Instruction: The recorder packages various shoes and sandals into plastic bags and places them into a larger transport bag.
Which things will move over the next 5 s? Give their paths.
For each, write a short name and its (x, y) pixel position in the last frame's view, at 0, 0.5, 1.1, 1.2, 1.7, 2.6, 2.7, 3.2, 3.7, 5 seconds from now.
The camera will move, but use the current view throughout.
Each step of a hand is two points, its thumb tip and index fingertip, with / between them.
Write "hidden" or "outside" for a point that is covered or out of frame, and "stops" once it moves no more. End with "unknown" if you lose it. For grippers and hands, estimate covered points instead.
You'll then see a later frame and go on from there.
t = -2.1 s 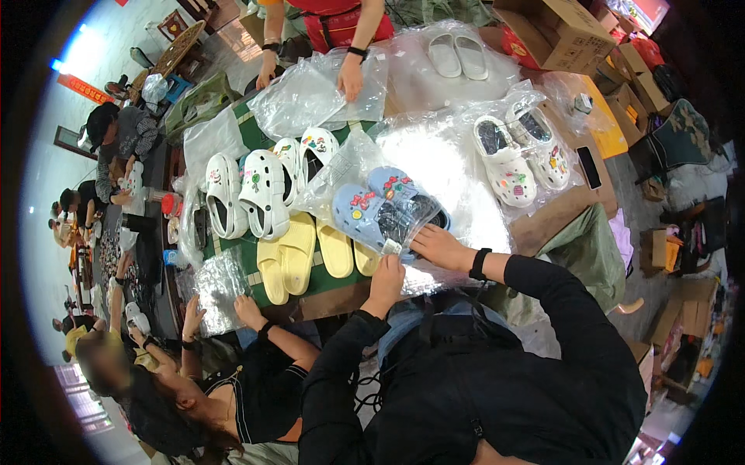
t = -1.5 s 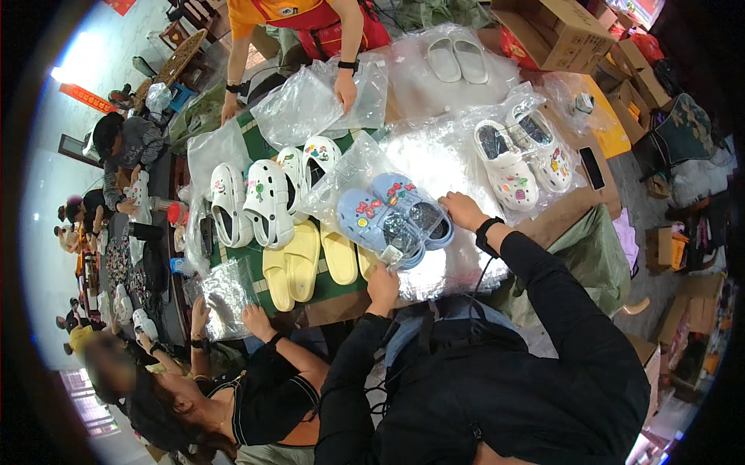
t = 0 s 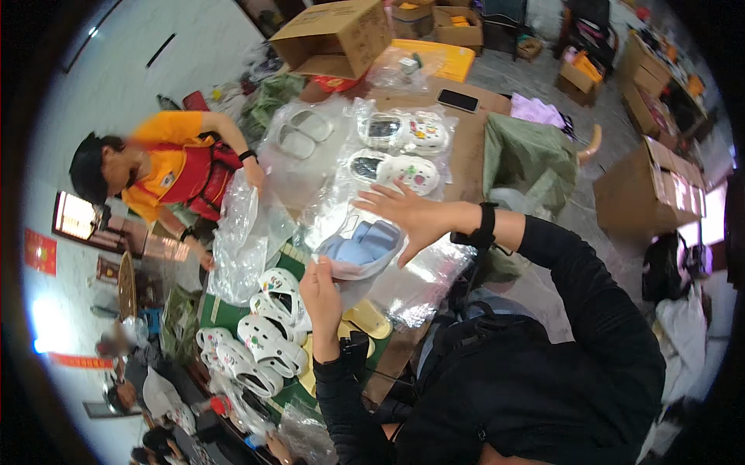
bagged blue clogs: (361, 244) (451, 179) (544, 161) (545, 175) (520, 213) (512, 231) (512, 231) (512, 231) (512, 231) hidden
bagged white clogs with charms: (399, 152) (399, 152) (399, 152) (399, 152) (399, 152) (399, 152) (399, 152) (399, 152) (417, 126) (508, 226)
large green woven sack: (530, 169) (530, 169) (503, 221) (512, 210) (516, 192) (523, 192) (524, 187) (532, 173) (537, 187) (518, 192)
left hand: (321, 258)/(335, 272) (479, 193)/(474, 205) (494, 280)/(493, 261) (505, 286)/(512, 275) (512, 284)/(508, 276) (492, 281)/(494, 280) (500, 277)/(501, 277) (509, 280)/(504, 282) (508, 277)/(501, 280) (509, 269)/(505, 272)
right hand: (404, 255)/(359, 203) (476, 218)/(470, 158) (540, 179)/(569, 158) (542, 193)/(565, 167) (532, 240)/(512, 223) (541, 217)/(542, 208) (506, 204)/(509, 194) (361, 171)/(338, 143) (450, 107)/(446, 102) (436, 166)/(430, 153)

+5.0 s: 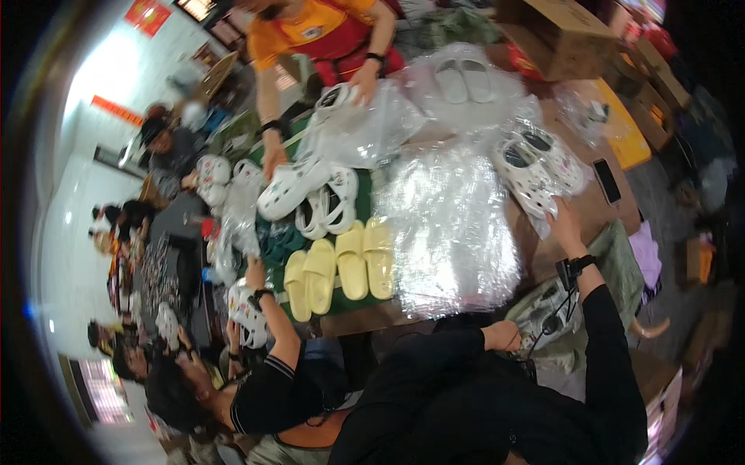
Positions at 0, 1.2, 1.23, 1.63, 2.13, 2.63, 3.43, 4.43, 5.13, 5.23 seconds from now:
bagged white clogs with charms: (539, 170) (594, 187) (602, 196) (597, 290) (583, 309) (583, 293) stops
large green woven sack: (576, 296) (572, 308) (579, 312) (609, 311) (614, 313) (589, 319) (567, 314) (581, 300) stops
left hand: (511, 344)/(505, 343) (509, 345)/(504, 343) (510, 345)/(505, 343) (504, 342)/(501, 341) (499, 337)/(497, 336) (513, 339)/(510, 337) (519, 329)/(517, 328) (429, 290)/(427, 267) (439, 293)/(440, 274) (440, 298)/(443, 278)
right hand: (545, 215)/(551, 200) (602, 191)/(605, 199) (610, 198)/(611, 207) (567, 311)/(574, 318) (565, 318)/(571, 320) (588, 297)/(603, 289) (570, 331)/(574, 318) (530, 309)/(533, 301) (503, 238)/(508, 234) (502, 231)/(503, 226)

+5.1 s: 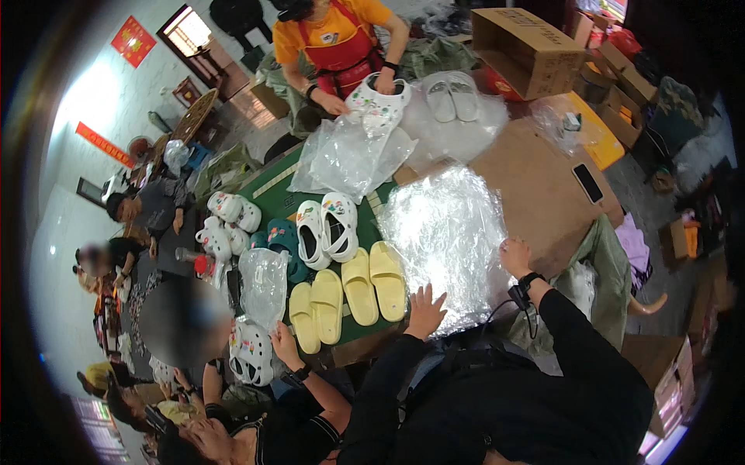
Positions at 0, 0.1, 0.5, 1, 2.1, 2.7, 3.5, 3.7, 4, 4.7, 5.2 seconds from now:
empty clear plastic bag with label: (263, 287) (263, 287) (263, 287) (263, 287) (263, 287) (263, 287) (263, 287) (263, 287) (205, 340) (235, 334) (257, 334)
left hand: (446, 310)/(444, 292) (448, 314)/(448, 295) (441, 312)/(450, 295) (445, 316)/(454, 302) (441, 325)/(444, 308) (433, 317)/(434, 308) (314, 303)/(299, 289) (303, 315)/(288, 305) (296, 310)/(279, 302) (312, 303)/(290, 297) (352, 315)/(333, 302)
right hand: (500, 250)/(503, 246) (499, 243)/(498, 239) (512, 254)/(515, 254) (502, 245)/(507, 243) (481, 268)/(466, 250) (477, 264)/(466, 247) (414, 270)/(408, 260) (414, 274)/(408, 265) (417, 276)/(412, 268) (419, 276)/(415, 268) (409, 279)/(404, 270)

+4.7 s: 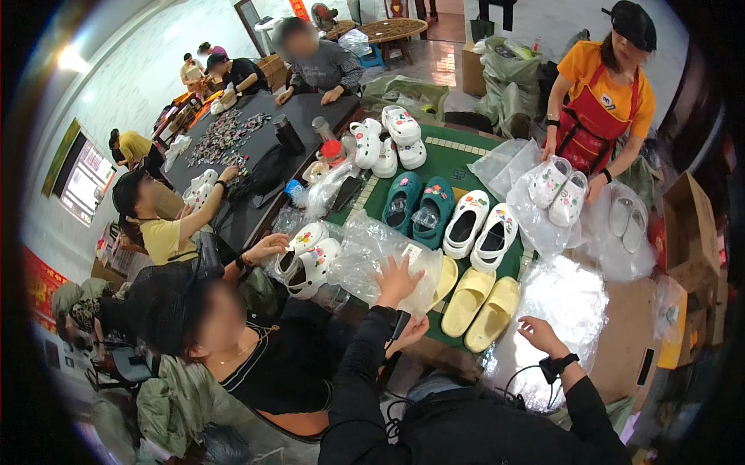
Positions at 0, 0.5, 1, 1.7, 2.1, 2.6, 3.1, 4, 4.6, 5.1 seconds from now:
empty clear plastic bag with label: (384, 264) (396, 275) (399, 278) (443, 284) (479, 279) (494, 279) (497, 254) (488, 263) (507, 270) (518, 257)
left hand: (421, 274)/(405, 251) (440, 312)/(435, 288) (438, 311)/(438, 296) (464, 295)/(466, 278) (496, 322)/(489, 300) (451, 292)/(449, 280) (446, 276)/(426, 254) (433, 298)/(431, 286) (447, 311)/(450, 303) (480, 305)/(476, 299)
right hand: (519, 332)/(521, 322) (514, 328)/(514, 318) (546, 279)/(564, 265) (513, 301)/(506, 295) (505, 280)/(496, 275) (531, 282)/(521, 273) (536, 292)/(535, 279) (519, 293)/(520, 283) (535, 307)/(538, 296) (516, 293)/(516, 282)

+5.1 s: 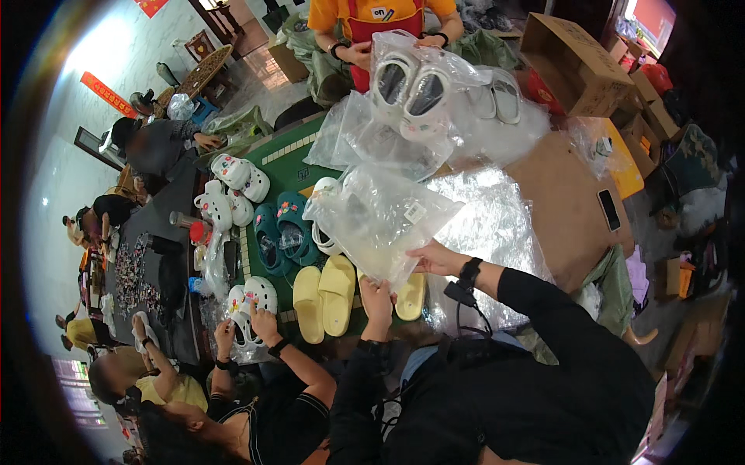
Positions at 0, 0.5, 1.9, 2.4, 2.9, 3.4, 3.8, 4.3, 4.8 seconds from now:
bagged white clogs with charms: (412, 88) (412, 88) (412, 88) (412, 88) (579, 206) (676, 268) (665, 319) (627, 340) (566, 344)
large green woven sack: (605, 288) (605, 288) (605, 288) (605, 288) (605, 288) (605, 288) (592, 316) (611, 317) (612, 323)
empty clear plastic bag with label: (382, 221) (363, 139) (407, 136) stops
left hand: (386, 280)/(379, 276) (385, 310)/(388, 307) (441, 305)/(442, 296) (472, 320)/(482, 300) (468, 318)/(477, 299) (520, 333)/(537, 312) (519, 344)/(517, 344) (520, 355)/(522, 355) (521, 358)/(524, 360)
right hand: (409, 249)/(406, 236) (377, 162)/(371, 147) (521, 196)/(525, 190) (517, 167)/(514, 165) (573, 179)/(575, 181) (692, 250)/(690, 248) (647, 321)/(643, 325) (607, 360)/(609, 363) (542, 338)/(542, 335)

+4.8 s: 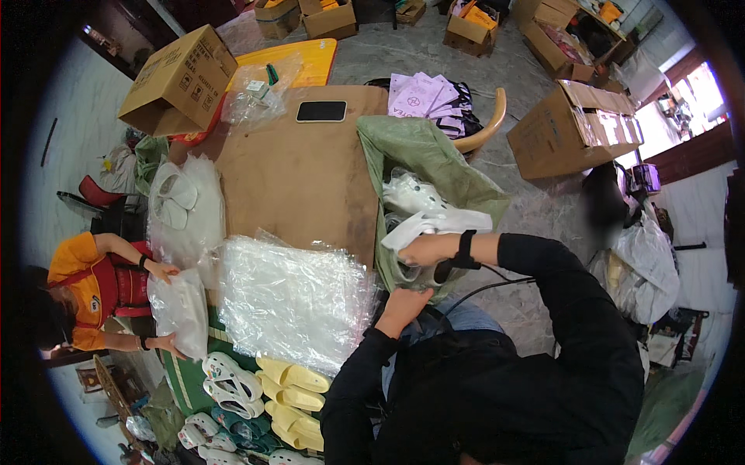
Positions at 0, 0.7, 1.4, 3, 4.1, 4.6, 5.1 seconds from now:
bagged white clogs with charms: (428, 250) (414, 239) stops
large green woven sack: (428, 192) (413, 196) (418, 207) (428, 210) (430, 256) (462, 246) (445, 238)
left hand: (423, 298)/(428, 292) (422, 291)/(407, 287) (405, 271)/(401, 262) (402, 285)/(398, 276) (409, 317)/(410, 316) (449, 329)/(454, 324) (492, 320)/(478, 295)
right hand: (415, 263)/(412, 260) (418, 112)/(427, 116) (327, 140)/(324, 137) (352, 149)/(346, 150) (463, 220)/(461, 209) (476, 143)/(467, 139) (361, 142)/(352, 140)

